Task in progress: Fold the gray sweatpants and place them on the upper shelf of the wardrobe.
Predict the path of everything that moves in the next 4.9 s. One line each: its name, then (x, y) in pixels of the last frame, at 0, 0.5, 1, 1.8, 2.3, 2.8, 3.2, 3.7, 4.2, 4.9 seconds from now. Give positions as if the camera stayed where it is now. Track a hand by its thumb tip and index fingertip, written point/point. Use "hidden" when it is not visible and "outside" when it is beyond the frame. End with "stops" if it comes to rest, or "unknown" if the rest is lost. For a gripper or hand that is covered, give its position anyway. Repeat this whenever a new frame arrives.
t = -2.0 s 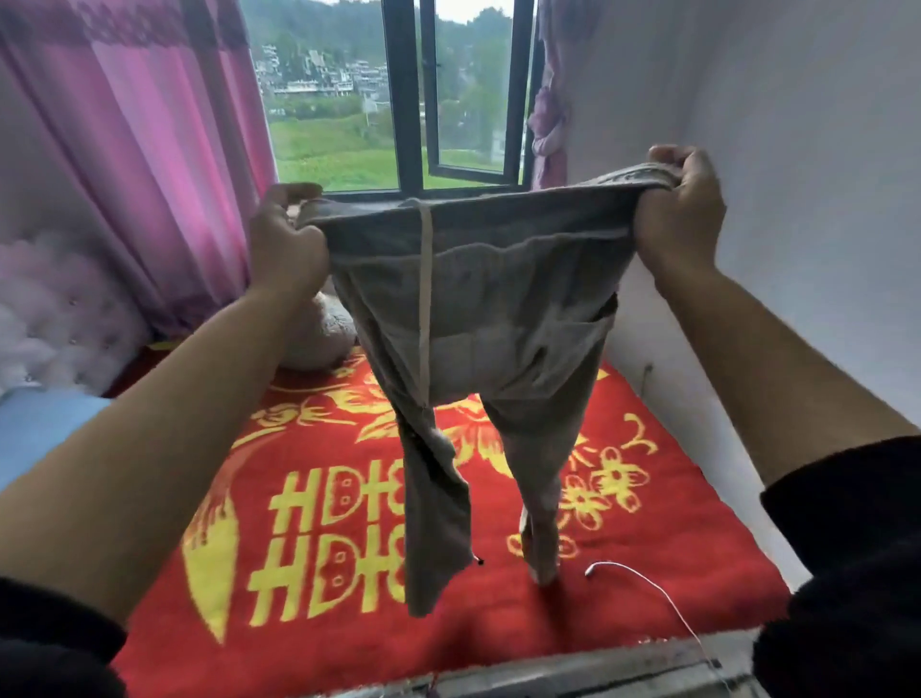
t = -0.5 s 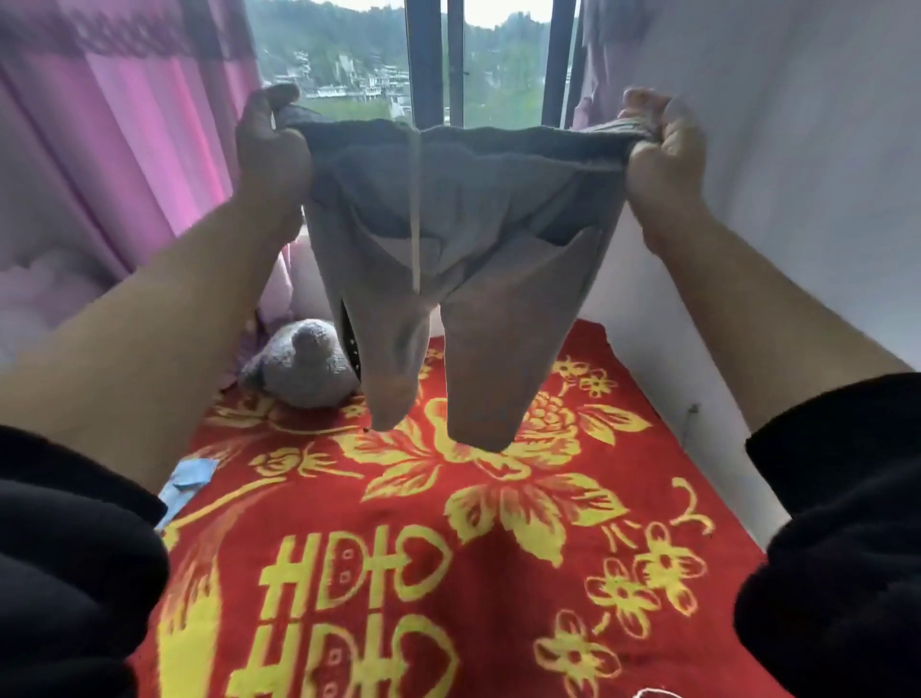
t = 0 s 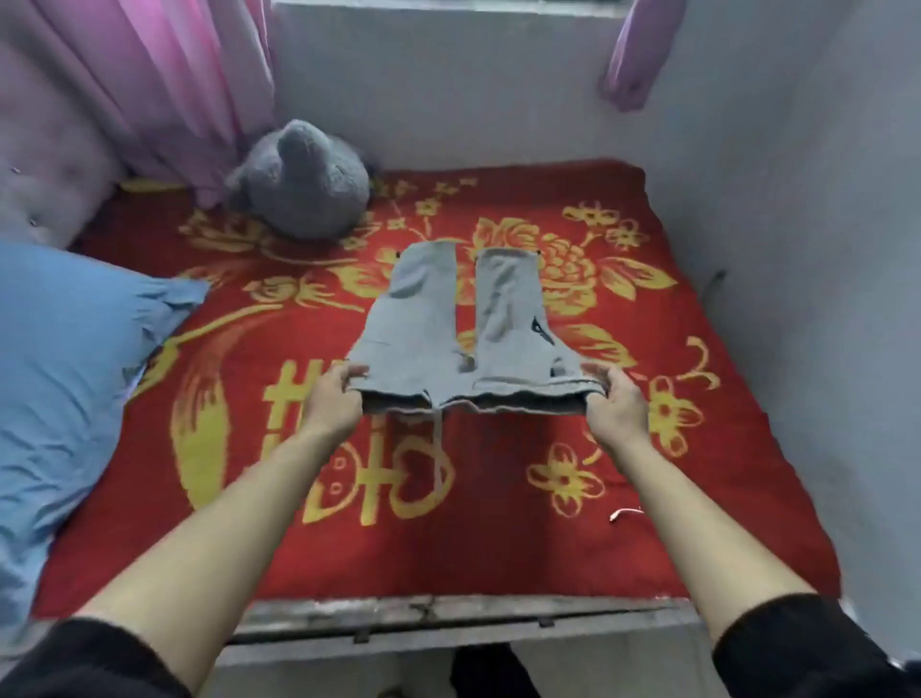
gray sweatpants: (468, 353) (466, 435) (463, 462) (463, 489) (463, 496) (468, 479) (459, 454) (428, 444) (419, 475) (421, 465)
left hand: (346, 400)/(368, 372) (375, 591)/(376, 571) (422, 600)/(424, 570) (388, 587)/(397, 545) (429, 589)/(424, 562) (505, 573)/(508, 550) (462, 518)/(475, 508) (372, 510)/(384, 522) (389, 557)/(376, 567) (398, 526)/(374, 538)
right hand: (593, 400)/(578, 369) (549, 590)/(542, 570) (544, 602)/(540, 576) (554, 611)/(525, 553) (532, 558)/(540, 571) (551, 495)/(554, 492) (519, 462)/(517, 460) (391, 474)/(386, 473) (429, 513)/(432, 508) (443, 526)/(452, 519)

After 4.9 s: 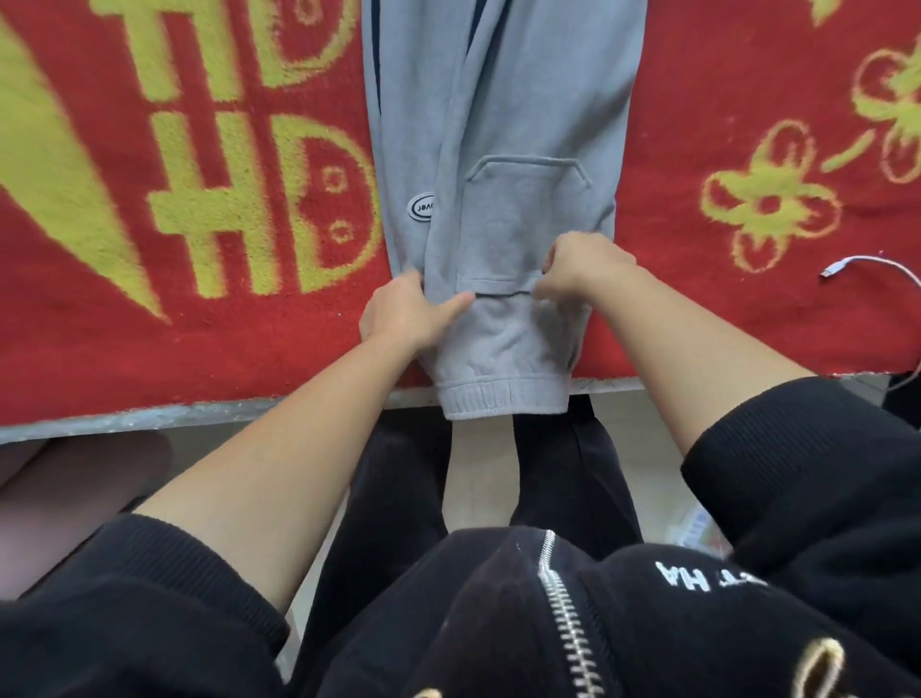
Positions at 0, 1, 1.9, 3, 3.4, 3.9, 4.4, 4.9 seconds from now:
gray sweatpants: (504, 165) (484, 111) outside outside outside (495, 60) (493, 98) (518, 288)
left hand: (472, 293)/(428, 304) (386, 117)/(375, 120) outside outside outside (402, 137)/(375, 132) (458, 331)/(436, 348) (461, 432)/(433, 425)
right hand: (546, 285)/(556, 264) outside outside outside outside (548, 99)/(615, 91) (514, 331)/(538, 335) (537, 450)/(548, 421)

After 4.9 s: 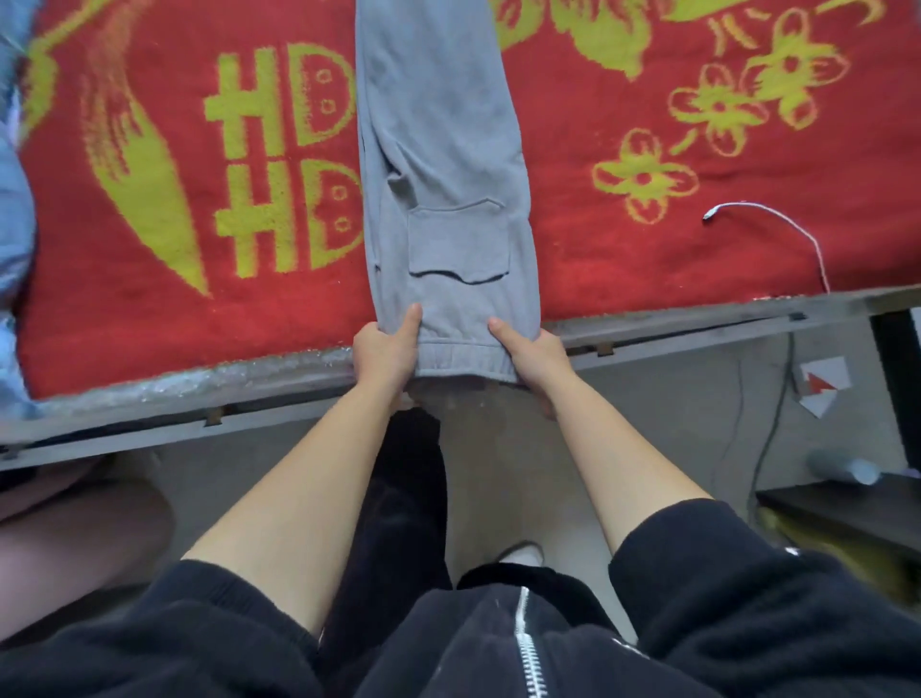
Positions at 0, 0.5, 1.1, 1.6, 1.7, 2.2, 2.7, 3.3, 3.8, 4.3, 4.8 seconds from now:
gray sweatpants: (446, 180) (467, 203) (448, 165) (447, 168) (449, 163) (459, 194) (451, 167) (445, 173) (450, 167) (461, 171) (475, 203)
left hand: (421, 302)/(406, 330) (444, 361)/(438, 372) (455, 305)/(436, 245) (430, 316)/(434, 276) (434, 319)/(433, 291) (448, 362)/(438, 342) (397, 176)/(376, 182) (392, 163)/(381, 180) (388, 158)/(374, 179) (425, 170)/(454, 168) (460, 227)/(474, 228)
right hand: (485, 319)/(504, 332) (538, 339)/(549, 342) (489, 308)/(494, 250) (524, 321)/(498, 275) (519, 322)/(501, 282) (540, 337)/(555, 337) (508, 141)/(534, 128) (505, 144)/(520, 139) (450, 283)/(438, 224) (481, 244)/(454, 225) (508, 197)/(491, 192)

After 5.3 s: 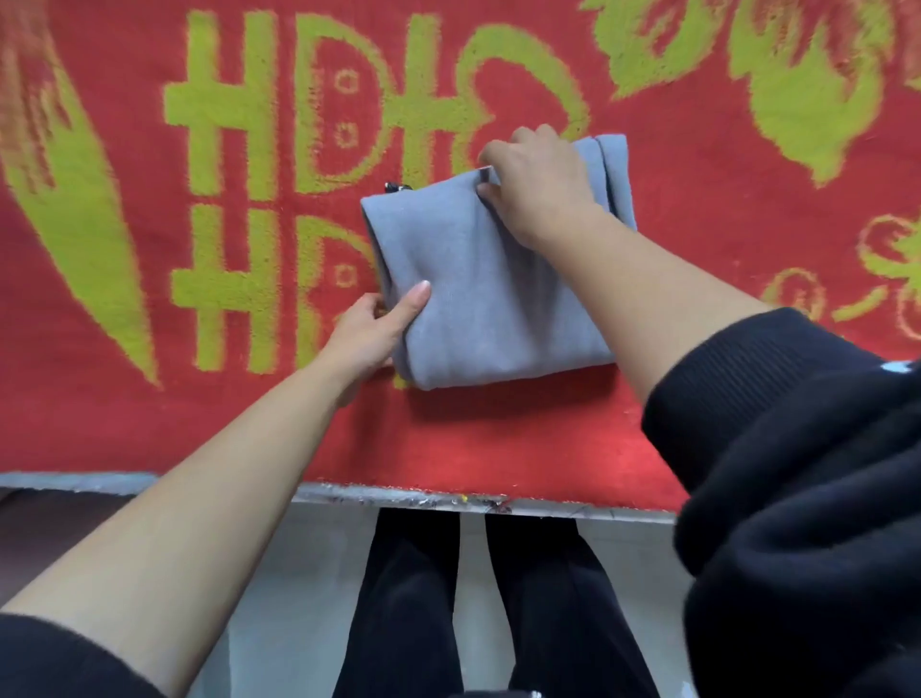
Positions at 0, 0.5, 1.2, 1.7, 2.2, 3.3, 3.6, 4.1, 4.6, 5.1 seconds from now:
gray sweatpants: (497, 273) (511, 272) (505, 342) (412, 459) outside hidden hidden hidden hidden hidden
left hand: (433, 284)/(413, 307) (473, 237)/(415, 118) (454, 357)/(432, 305) (312, 514)/(316, 465) outside unknown
right hand: (483, 181)/(493, 161) (523, 232)/(532, 150) (529, 290)/(532, 252) (496, 529)/(482, 475) outside unknown

